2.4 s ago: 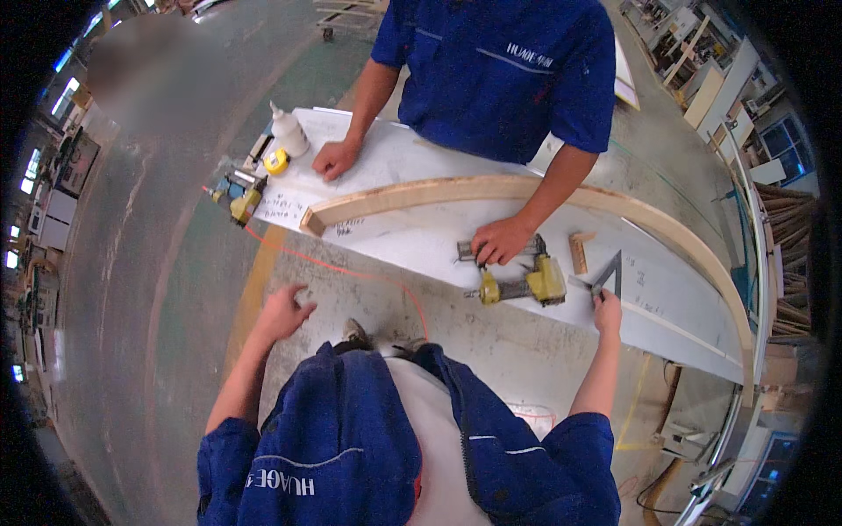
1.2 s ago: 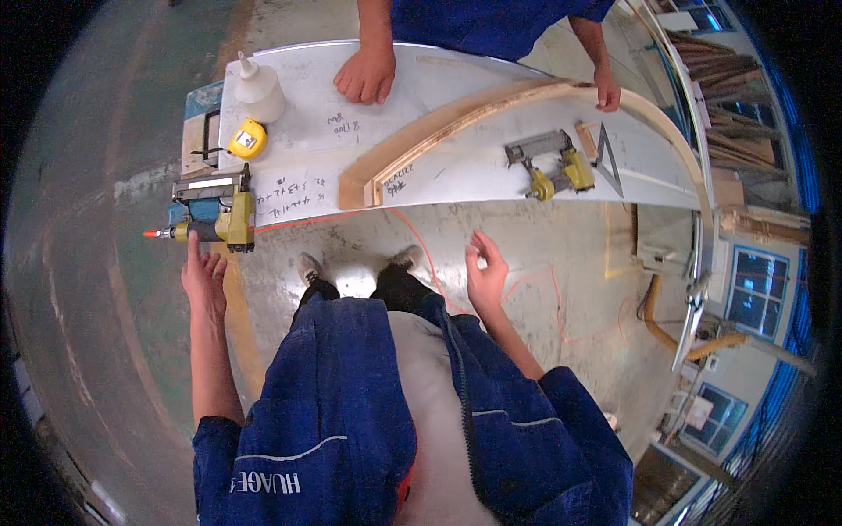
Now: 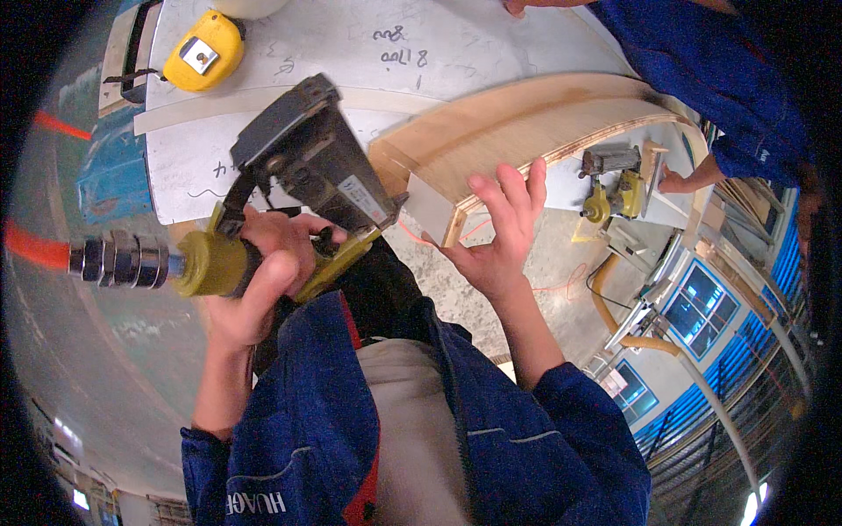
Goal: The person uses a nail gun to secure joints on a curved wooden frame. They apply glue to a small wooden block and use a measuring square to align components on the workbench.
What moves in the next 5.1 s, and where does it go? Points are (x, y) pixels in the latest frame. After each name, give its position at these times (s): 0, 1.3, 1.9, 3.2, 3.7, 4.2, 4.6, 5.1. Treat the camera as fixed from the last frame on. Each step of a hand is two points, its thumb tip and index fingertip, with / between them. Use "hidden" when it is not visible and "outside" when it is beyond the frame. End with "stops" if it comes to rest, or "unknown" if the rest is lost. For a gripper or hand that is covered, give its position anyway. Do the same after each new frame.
small yellow nail gun: (296, 217) (337, 171) (339, 168) (343, 168) (346, 165) (344, 171) (346, 170) (334, 164)
orange air hose: (37, 249) (46, 138) hidden hidden hidden hidden hidden (72, 84)
left hand: (285, 263)/(276, 261) (320, 209)/(298, 208) (323, 207)/(298, 214) (326, 211)/(295, 215) (329, 213)/(300, 214) (330, 223)/(299, 224) (330, 224)/(300, 223) (306, 225)/(283, 222)

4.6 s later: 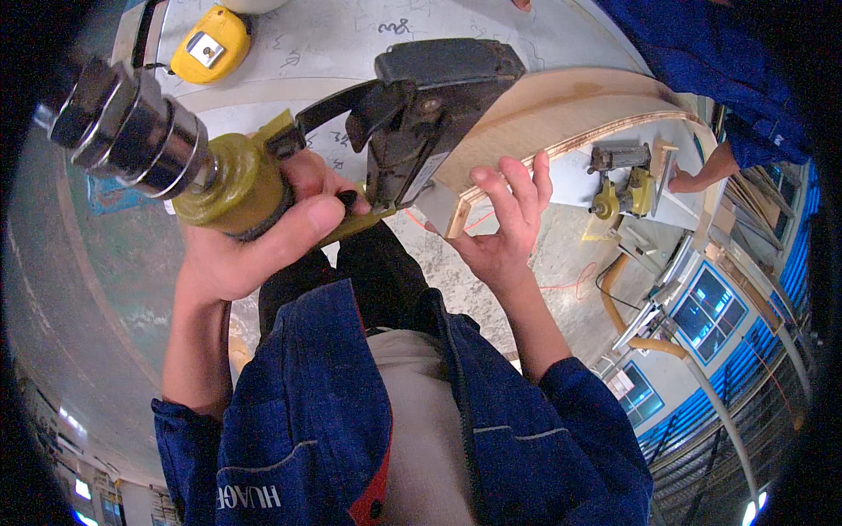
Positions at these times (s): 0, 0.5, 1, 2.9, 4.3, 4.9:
small yellow nail gun: (349, 158) (336, 152) (359, 158) (331, 216) (355, 193) (162, 270)
orange air hose: hidden (74, 82) hidden (47, 145) hidden (43, 262)
left hand: (331, 210)/(302, 210) (306, 211)/(285, 208) (321, 215)/(301, 211) (312, 254)/(279, 255) (324, 243)/(278, 228) (99, 271)/(115, 308)
right hand: (435, 215)/(469, 174) (436, 214)/(465, 177) (433, 215)/(462, 175) (449, 224)/(488, 159) (442, 223)/(477, 162) (396, 218)/(434, 184)

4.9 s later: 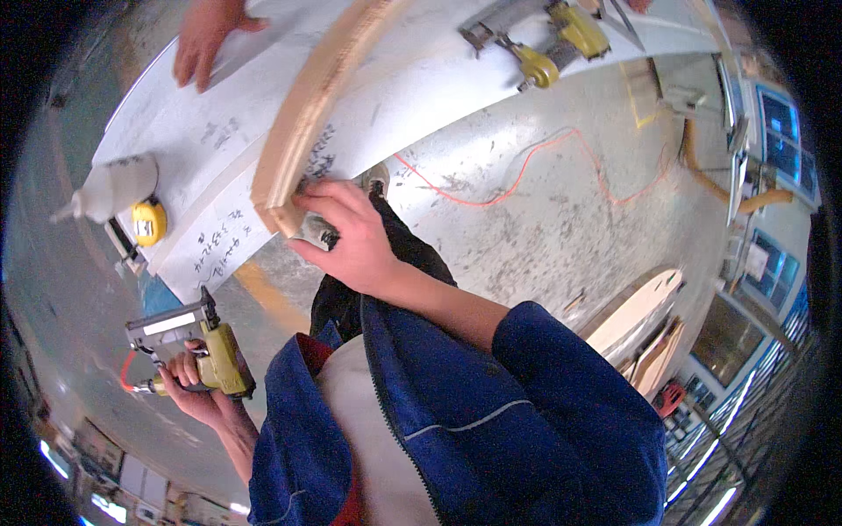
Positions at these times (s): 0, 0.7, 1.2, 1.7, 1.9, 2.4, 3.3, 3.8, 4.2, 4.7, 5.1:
small yellow nail gun: (200, 351) (193, 333) (177, 305) (178, 293) (176, 297) (173, 317) (193, 288) (198, 276) (201, 273) (170, 295) (161, 310)
orange air hose: (126, 372) (263, 255) (322, 180) (257, 249) (252, 244) (222, 254) (116, 314) (117, 316) (120, 311) (246, 230) (239, 235)
left hand: (161, 366)/(178, 382) (155, 344)/(170, 367) (140, 309)/(152, 330) (142, 301)/(155, 296) (142, 306)/(155, 309) (141, 310)/(150, 305) (164, 308)/(170, 293) (175, 297)/(174, 285) (177, 293)/(177, 280) (149, 311)/(157, 290) (144, 317)/(152, 300)
right hand: (300, 243)/(303, 201) (287, 262)/(283, 212) (293, 246)/(298, 213) (281, 228)/(253, 169) (279, 232)/(257, 177) (257, 216)/(245, 181) (303, 252)/(317, 174) (303, 255)/(280, 204) (311, 257)/(282, 211) (330, 170)/(304, 166) (277, 199)/(245, 219)

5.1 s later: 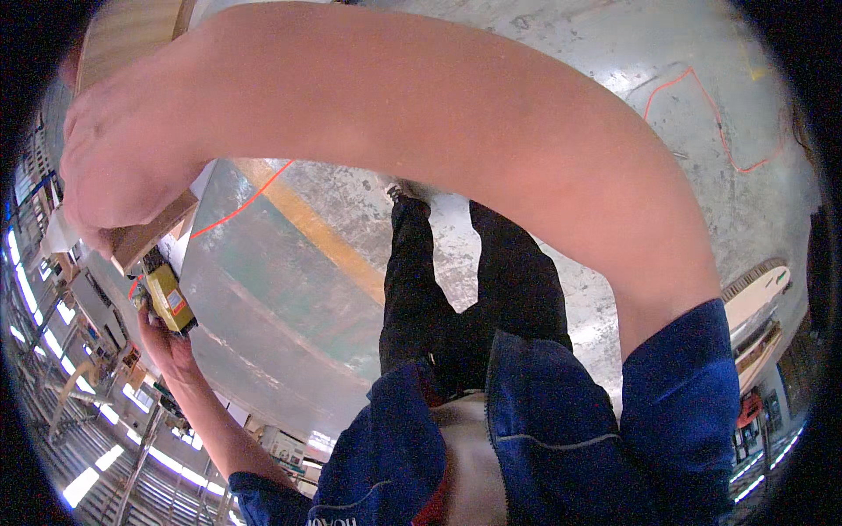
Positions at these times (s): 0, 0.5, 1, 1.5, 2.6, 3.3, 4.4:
small yellow nail gun: (163, 292) (167, 287) (201, 406) (219, 437) (149, 525) hidden hidden
orange air hose: (247, 204) (256, 191) (288, 192) (319, 273) (210, 370) hidden hidden
left hand: (145, 300)/(155, 283) (150, 297)/(158, 280) (217, 366)/(220, 357) (281, 369)/(271, 356) (241, 403)/(219, 383) (412, 482)/(356, 406) outside
right hand: (119, 209)/(108, 237) (123, 129)/(69, 157) (474, 264)/(437, 223) (266, 320)/(249, 273) (189, 411)/(207, 352) (733, 252)/(669, 165) unknown

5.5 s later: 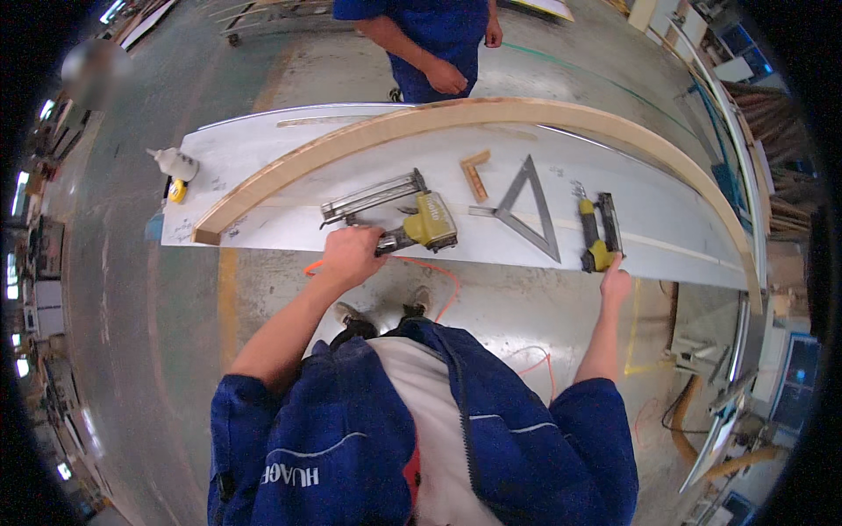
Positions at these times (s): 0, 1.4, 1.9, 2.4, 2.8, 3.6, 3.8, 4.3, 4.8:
large yellow nail gun: (401, 217) (309, 361) (269, 354) (188, 358) (126, 383) (101, 306) (104, 278) (122, 269) (145, 235)
orange air hose: (445, 274) (220, 410) (277, 404) (239, 383) (205, 393) (141, 358) (51, 272) (66, 233) (116, 208)
left hand: (386, 256)/(378, 242) (260, 413)/(260, 399) (217, 397)/(209, 385) (174, 381)/(196, 366) (112, 392)/(119, 395) (73, 339)/(81, 338) (87, 286)/(92, 293) (112, 270)/(116, 282) (140, 251)/(143, 263)
right hand: (616, 254)/(614, 279) (308, 353)/(309, 354) (253, 351)/(263, 335) (174, 376)/(179, 348) (249, 356)/(255, 332) (155, 301)/(162, 278) (120, 293)/(132, 270) (177, 279)/(188, 245) (216, 256)/(211, 215)

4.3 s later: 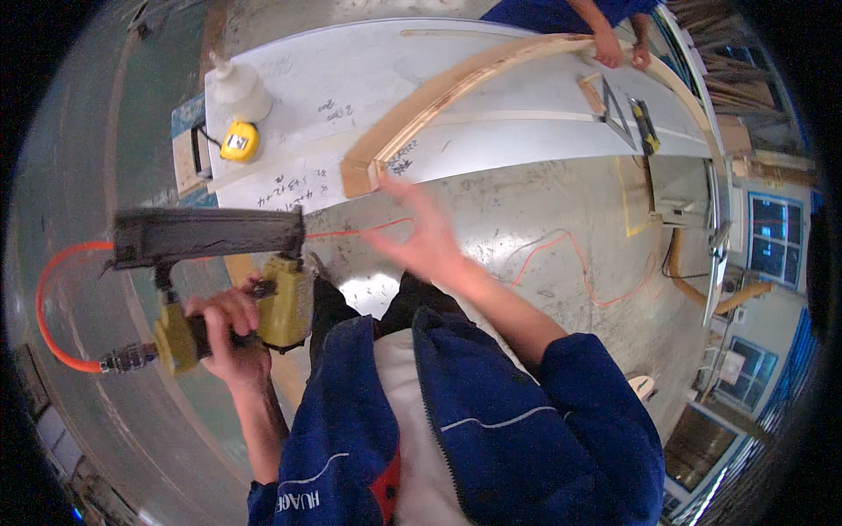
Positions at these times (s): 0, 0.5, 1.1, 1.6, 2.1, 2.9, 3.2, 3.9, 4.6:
large yellow nail gun: (237, 283) (279, 190) (289, 163) (287, 157) (296, 161) (296, 155) stops
orange air hose: (43, 289) (165, 167) (191, 115) (199, 103) (206, 52) (209, 44) (209, 44) (217, 39) (217, 41)
left hand: (209, 301)/(224, 323) (284, 222)/(287, 247) (280, 190)/(274, 207) (284, 186)/(276, 206) (280, 179)/(270, 207) (287, 180)/(276, 205) (286, 180)/(271, 204) (288, 177)/(271, 200) (289, 182)/(274, 196)
right hand: (366, 246)/(377, 182) (394, 196)/(396, 133) (392, 198)/(390, 144) (389, 200)/(388, 144) stops

